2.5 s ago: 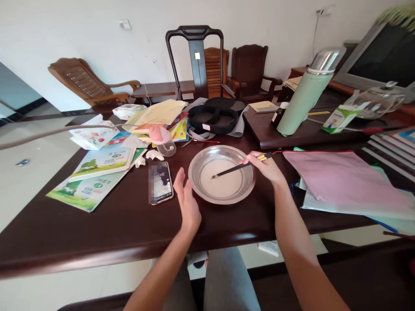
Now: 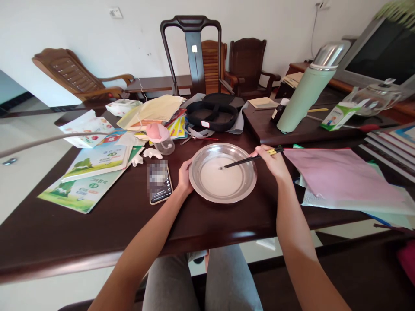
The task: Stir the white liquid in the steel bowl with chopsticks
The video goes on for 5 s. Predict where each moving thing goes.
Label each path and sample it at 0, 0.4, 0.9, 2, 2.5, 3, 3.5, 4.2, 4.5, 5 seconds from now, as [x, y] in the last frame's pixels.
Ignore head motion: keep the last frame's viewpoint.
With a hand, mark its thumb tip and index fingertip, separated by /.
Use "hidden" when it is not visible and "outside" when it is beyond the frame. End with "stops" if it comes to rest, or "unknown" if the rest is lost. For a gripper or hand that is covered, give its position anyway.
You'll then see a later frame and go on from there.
black chopsticks with gold bands: [252, 159] [250, 159] [256, 161] [248, 161] [258, 162] [249, 167] [244, 165] [247, 167] [256, 162] [248, 166]

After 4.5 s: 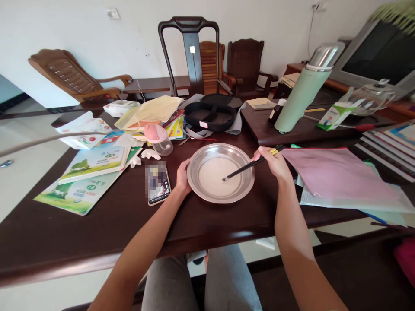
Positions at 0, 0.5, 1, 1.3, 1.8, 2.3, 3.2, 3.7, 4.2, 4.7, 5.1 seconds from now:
black chopsticks with gold bands: [254, 162] [246, 166] [240, 164] [247, 166] [241, 165] [243, 160] [252, 158] [253, 161] [243, 166] stops
right hand: [256, 147]/[254, 160] [250, 152]/[248, 163] [247, 154]/[245, 163] [250, 151]/[249, 163] [246, 154]/[244, 164] [248, 152]/[245, 161] [254, 146]/[251, 158] [254, 147]/[251, 159] [247, 154]/[245, 164] stops

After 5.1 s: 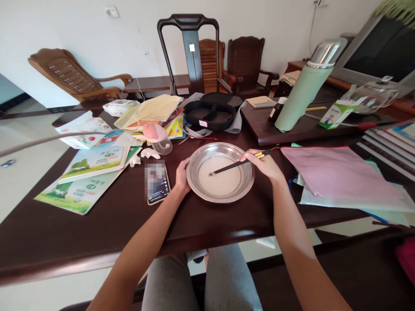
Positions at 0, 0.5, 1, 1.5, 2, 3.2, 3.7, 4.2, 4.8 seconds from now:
black chopsticks with gold bands: [241, 163] [245, 158] [253, 157] [252, 162] [243, 164] [247, 164] [242, 163] [246, 158] [252, 162]
right hand: [246, 154]/[243, 162] [250, 149]/[246, 158] [255, 145]/[252, 157] [254, 147]/[251, 159] [248, 151]/[246, 162] [250, 150]/[248, 161] [247, 151]/[245, 162] [250, 148]/[248, 159] [253, 147]/[251, 160]

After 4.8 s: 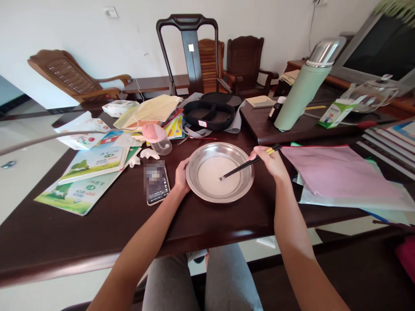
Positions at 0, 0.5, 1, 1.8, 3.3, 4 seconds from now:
black chopsticks with gold bands: [251, 162] [242, 163] [243, 159] [242, 161] [250, 162] [256, 158]

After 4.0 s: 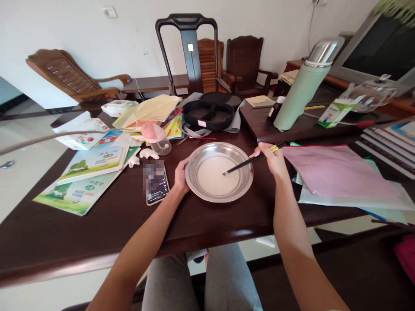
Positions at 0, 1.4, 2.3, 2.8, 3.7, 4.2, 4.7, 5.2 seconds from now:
black chopsticks with gold bands: [255, 158] [241, 162] [246, 157] [253, 157] [250, 162] [242, 164] [242, 160] [251, 159]
right hand: [257, 143]/[254, 156] [246, 151]/[245, 160] [249, 147]/[247, 157] [255, 143]/[253, 156] [251, 148]/[250, 160] [246, 151]/[246, 162] [246, 150]/[245, 160] [252, 145]/[251, 157]

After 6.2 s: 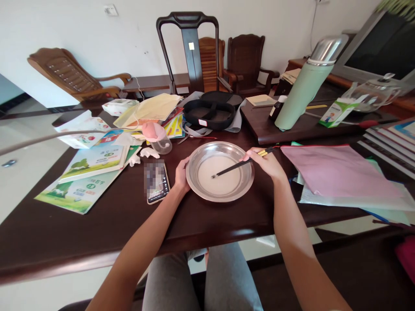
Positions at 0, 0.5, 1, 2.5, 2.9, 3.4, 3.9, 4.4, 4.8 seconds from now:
black chopsticks with gold bands: [243, 163] [246, 158] [253, 161] [253, 158] [253, 158] [253, 160] [244, 164] [244, 159] [244, 159]
right hand: [247, 151]/[246, 161] [250, 148]/[249, 158] [254, 146]/[252, 159] [255, 144]/[253, 156] [254, 145]/[252, 156] [254, 145]/[253, 159] [248, 151]/[246, 162] stops

